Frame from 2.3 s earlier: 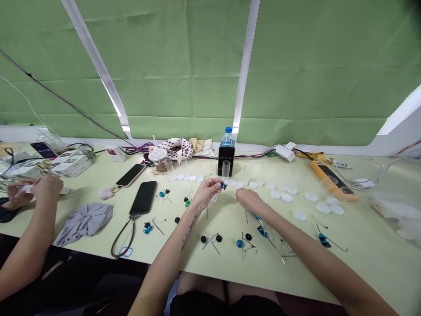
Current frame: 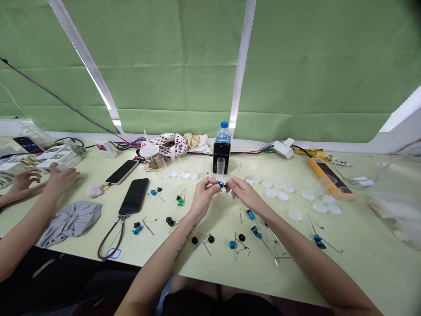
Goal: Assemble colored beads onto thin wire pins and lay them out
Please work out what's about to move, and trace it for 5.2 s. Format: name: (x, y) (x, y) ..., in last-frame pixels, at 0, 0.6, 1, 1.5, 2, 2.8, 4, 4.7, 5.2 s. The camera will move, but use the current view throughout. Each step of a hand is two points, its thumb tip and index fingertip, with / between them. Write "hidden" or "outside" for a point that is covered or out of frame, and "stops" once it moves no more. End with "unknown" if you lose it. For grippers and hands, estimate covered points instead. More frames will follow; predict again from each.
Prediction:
blue bead with wire pin: (221, 184) (219, 183) (220, 183) (221, 186) (222, 186) (212, 181) (216, 182) stops
black round bead: (225, 185) (225, 184) (225, 184) (226, 187) hidden hidden (221, 200) stops
left hand: (220, 185)/(218, 184) (219, 185)/(216, 183) (219, 185)/(216, 184) (221, 186)/(218, 185) (221, 185)/(218, 185) (210, 177)/(210, 181) (216, 185)/(218, 182) (223, 189)/(222, 184) (222, 189)/(220, 187)
right hand: (227, 183)/(227, 188) (225, 188)/(227, 181) (226, 187)/(227, 178) (228, 180)/(225, 189) (227, 182)/(226, 195) (228, 187)/(226, 189) (233, 190)/(230, 191) (227, 185)/(226, 191) (228, 190)/(224, 191)

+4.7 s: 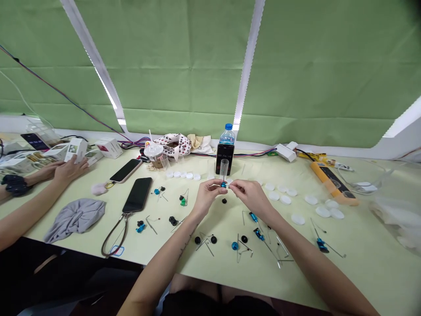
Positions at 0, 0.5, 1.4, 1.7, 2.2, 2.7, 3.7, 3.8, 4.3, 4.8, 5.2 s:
right hand: (232, 186)/(231, 192) (233, 191)/(228, 192) (235, 181)/(236, 196) (232, 188)/(230, 194) (236, 180)/(235, 193) (232, 187)/(231, 187) (235, 185)/(233, 192) (237, 187)/(232, 190) (239, 180)/(235, 194) (236, 188)/(234, 191) (237, 183)/(236, 193)

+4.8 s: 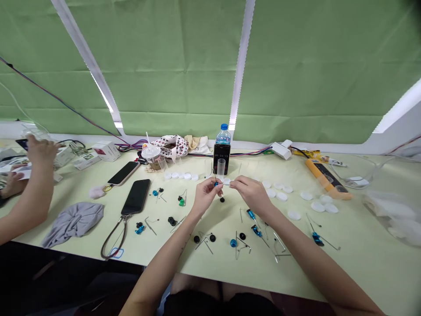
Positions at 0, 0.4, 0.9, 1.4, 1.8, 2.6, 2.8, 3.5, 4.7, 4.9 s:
blue bead with wire pin: (216, 183) (217, 184) (216, 184) (215, 184) (216, 186) (221, 190) (219, 190) (221, 190) (223, 200) (223, 201)
thin wire pin: (226, 184) (227, 185) (226, 184) (226, 184) (229, 194) hidden hidden hidden hidden hidden
left hand: (222, 185)/(221, 185) (223, 186)/(222, 186) (222, 185)/(221, 185) (222, 185)/(221, 185) (223, 187)/(221, 186) (227, 194)/(225, 190) (226, 195)/(224, 191) (226, 192)/(227, 190) (224, 208)/(224, 198) (227, 208)/(224, 197)
right hand: (232, 186)/(230, 189) (233, 182)/(232, 191) (232, 183)/(228, 189) (232, 184)/(230, 188) (238, 196)/(237, 200) (231, 193)/(228, 193) (235, 195)/(231, 196) (228, 194)/(226, 196) (229, 193)/(231, 195) (229, 193)/(231, 194)

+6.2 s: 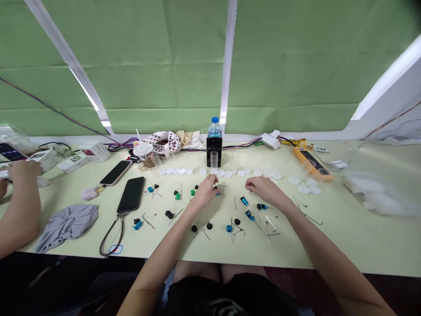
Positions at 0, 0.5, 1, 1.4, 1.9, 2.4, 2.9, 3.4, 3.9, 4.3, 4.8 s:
blue bead with wire pin: (245, 202) (245, 202) (245, 202) (245, 202) (246, 202) (237, 191) (234, 186) (238, 184) stops
left hand: (220, 192)/(219, 185) (225, 197)/(225, 200) (214, 182)/(215, 185) (223, 189)/(225, 191) (244, 204)/(250, 205) (239, 193)/(243, 194) (235, 184)/(236, 184) (239, 184)/(240, 181) (236, 180)/(235, 180) stops
right hand: (250, 187)/(249, 192) (249, 190)/(247, 192) (240, 190)/(240, 193) (251, 184)/(251, 186) (261, 188)/(261, 190) (252, 189)/(250, 192) (245, 183)/(243, 189) (243, 180)/(237, 191) (240, 184)/(238, 182) (242, 183)/(240, 183) (244, 179)/(239, 187)

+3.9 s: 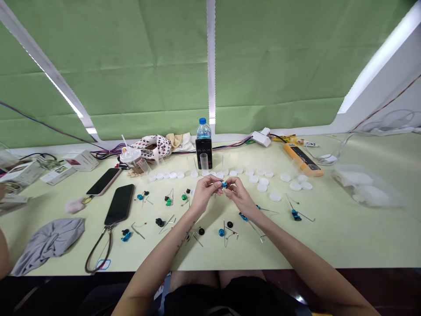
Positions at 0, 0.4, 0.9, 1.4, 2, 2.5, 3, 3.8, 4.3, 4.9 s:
left hand: (223, 184)/(223, 183) (225, 185)/(224, 184) (225, 185)/(223, 184) (224, 183)/(223, 183) (223, 183)/(222, 182) (223, 183)/(222, 182) (222, 183)/(221, 182) (220, 181)/(220, 181) (216, 179)/(218, 180) (220, 184)/(222, 179)
right hand: (228, 188)/(226, 185) (229, 186)/(229, 186) (232, 182)/(228, 190) (229, 186)/(228, 188) (232, 181)/(228, 188) (230, 183)/(227, 190) (230, 188)/(227, 183) (228, 186)/(228, 188) (242, 184)/(238, 186) (241, 186)/(243, 188)

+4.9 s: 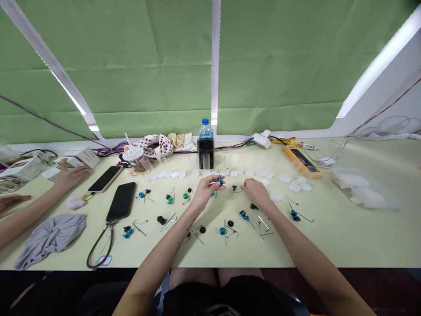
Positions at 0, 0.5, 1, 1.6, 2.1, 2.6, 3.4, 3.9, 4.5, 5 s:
blue bead with wire pin: (220, 181) (217, 180) (218, 180) (217, 178) (219, 181) (225, 190) (223, 186) (225, 187) (223, 187) (223, 195)
thin wire pin: (237, 192) (241, 196) (241, 189) hidden hidden (228, 182) (228, 184) stops
left hand: (222, 183)/(224, 178) (221, 182)/(218, 181) (221, 182)/(217, 182) (220, 181)/(217, 181) (222, 184)/(221, 181) (229, 191)/(228, 193) (225, 186)/(228, 184) (226, 189)/(228, 186) (226, 191)/(225, 189) (225, 193)/(227, 193)
right hand: (241, 186)/(244, 188) (251, 194)/(244, 194) (239, 185)/(236, 186) (241, 191)/(237, 191) (235, 188)/(232, 189) (232, 187)/(230, 180) (234, 185)/(230, 185) (233, 188)/(229, 189) (230, 188)/(228, 191) (231, 196)/(224, 194)

